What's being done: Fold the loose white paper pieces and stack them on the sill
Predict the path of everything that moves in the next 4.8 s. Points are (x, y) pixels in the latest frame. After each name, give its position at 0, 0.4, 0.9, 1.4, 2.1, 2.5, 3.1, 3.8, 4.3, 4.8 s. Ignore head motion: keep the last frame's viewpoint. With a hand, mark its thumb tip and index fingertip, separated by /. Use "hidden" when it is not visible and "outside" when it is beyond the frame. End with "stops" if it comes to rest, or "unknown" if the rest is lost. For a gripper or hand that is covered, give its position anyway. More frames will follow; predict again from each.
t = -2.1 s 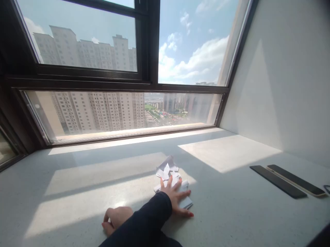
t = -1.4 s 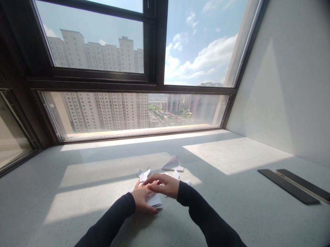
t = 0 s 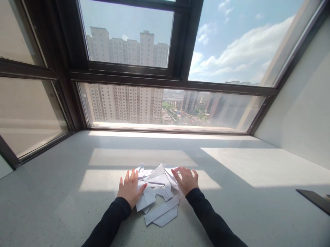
pile of folded white paper pieces: (155, 191) (155, 193) (154, 188) (157, 193) (156, 188) (154, 192) (158, 188) (154, 188) (155, 190) (157, 183)
left hand: (145, 185)/(138, 173) (153, 187)/(151, 170) (142, 183)/(139, 170) (151, 186)/(148, 169) (138, 184)/(144, 173) (143, 181)/(144, 172) (155, 195)/(152, 176) (146, 180)/(145, 172) (143, 178)/(143, 171) (149, 186)/(145, 174)
right hand: (173, 172)/(173, 175) (157, 193)/(159, 176) (168, 180)/(170, 171) (158, 190)/(160, 172) (172, 177)/(175, 169) (156, 203)/(155, 179) (169, 181)/(172, 174) (163, 203)/(157, 180) (159, 230)/(151, 188) (168, 178)/(171, 168)

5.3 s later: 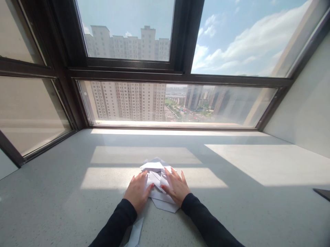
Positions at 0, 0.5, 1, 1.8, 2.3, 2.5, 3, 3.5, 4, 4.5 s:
pile of folded white paper pieces: (157, 184) (156, 186) (156, 197) (156, 196) (156, 197) (156, 200) (158, 200) (154, 195) (107, 178) (95, 174)
left hand: (152, 186)/(149, 173) (154, 192)/(155, 176) (151, 182)/(150, 168) (145, 184)/(144, 177) unknown
right hand: (163, 184)/(163, 173) (159, 187)/(158, 178) (161, 185)/(160, 174) (160, 202)/(158, 177) (176, 178)/(178, 176) (173, 174)/(170, 174) (171, 180)/(170, 179) (177, 172)/(178, 176) (172, 175)/(173, 183) (167, 180)/(171, 190)

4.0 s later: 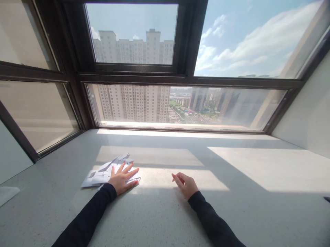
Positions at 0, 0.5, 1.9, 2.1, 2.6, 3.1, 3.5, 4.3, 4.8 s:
pile of folded white paper pieces: (111, 175) (101, 171) (87, 173) stops
white paper airplane: hidden hidden hidden hidden hidden hidden (108, 160) (163, 177) (166, 182)
left hand: (139, 183)/(140, 170) (129, 174)/(129, 161) (156, 188)/(153, 194) (157, 188)/(153, 193) (158, 187)/(153, 193) (157, 183)/(152, 189) (119, 163)/(115, 155) (152, 182)/(161, 173) (119, 168)/(116, 162)
right hand: (173, 176)/(174, 184) (168, 180)/(171, 190) (166, 185)/(176, 194) (166, 185)/(176, 194) (166, 186)/(176, 193) (166, 186)/(175, 194) (166, 185)/(174, 195) (169, 175)/(163, 179) (168, 178)/(169, 184)

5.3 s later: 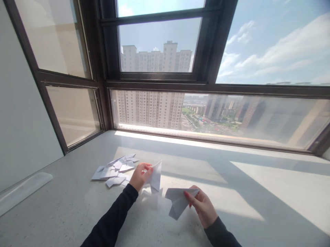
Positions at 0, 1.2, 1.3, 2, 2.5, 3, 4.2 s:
white paper airplane: (179, 200) (184, 209) (182, 209) (177, 208) (167, 192) (166, 191) (172, 182)
white paper airplane: (155, 176) (182, 202) (182, 201) (177, 206) (166, 190) (166, 189) (173, 180)
white paper airplane: hidden (115, 162) (115, 162) (115, 162) (115, 162) (113, 163) (170, 183)
left hand: (151, 169)/(150, 173) (181, 200)/(184, 191) (180, 199)/(181, 187) (175, 202)/(177, 203) (141, 166)/(141, 157) (116, 164)/(117, 165) (159, 173)/(163, 173)
right hand: (186, 193)/(188, 197) (183, 192)/(187, 181) (184, 191)/(184, 188) (182, 199)/(182, 203) (179, 197)/(178, 205) (179, 197)/(179, 205) (184, 190)/(181, 196)

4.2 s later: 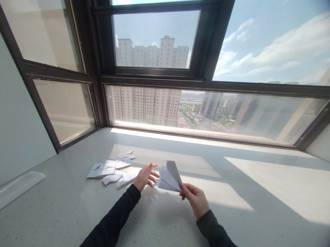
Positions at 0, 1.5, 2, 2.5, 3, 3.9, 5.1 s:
white paper airplane: (169, 178) (167, 182) (167, 181) (165, 177) (166, 180) (166, 182) (177, 182)
white paper airplane: (170, 176) (168, 181) (168, 180) (165, 176) (166, 179) (167, 182) (177, 181)
white paper airplane: (167, 179) (165, 183) (165, 182) (163, 178) (165, 181) (164, 183) (176, 183)
left hand: (156, 170)/(160, 169) (170, 187)/(174, 177) (169, 182)/(174, 176) (165, 177)/(169, 172) (168, 181)/(174, 177) (163, 177)/(181, 182) (178, 197)/(183, 213)
right hand: (181, 186)/(177, 191) (175, 192)/(174, 197) (175, 192)/(175, 198) (180, 186)/(178, 191) (172, 193)/(172, 203) (172, 196)/(173, 205) (184, 186)/(181, 175)

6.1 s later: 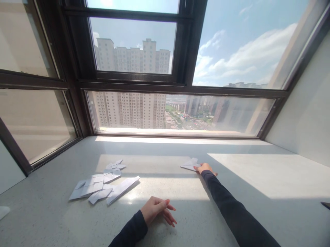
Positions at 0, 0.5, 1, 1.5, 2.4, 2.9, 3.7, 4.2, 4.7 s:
flat white paper boat: (123, 189) (123, 189) (123, 189) (123, 188) (163, 185) (165, 176) (161, 183) (160, 186) (160, 186)
flat white paper boat: hidden hidden hidden hidden (116, 189) (146, 182) (157, 185) (159, 188) (159, 188)
left hand: (169, 198)/(175, 213) (169, 197)/(175, 212) (171, 202)/(176, 214) (131, 190)/(136, 180) (122, 189)/(123, 184) (137, 171)/(137, 163) (152, 186)/(152, 176) (154, 186)/(156, 178) (154, 184)/(154, 179)
right hand: (195, 166)/(198, 165) (196, 166)/(200, 159) (187, 167)/(186, 160) (170, 188)/(168, 184) (172, 183)/(172, 187) (173, 183)/(172, 185) (170, 185)/(170, 188) (168, 187)/(169, 190) (168, 188)/(170, 179)

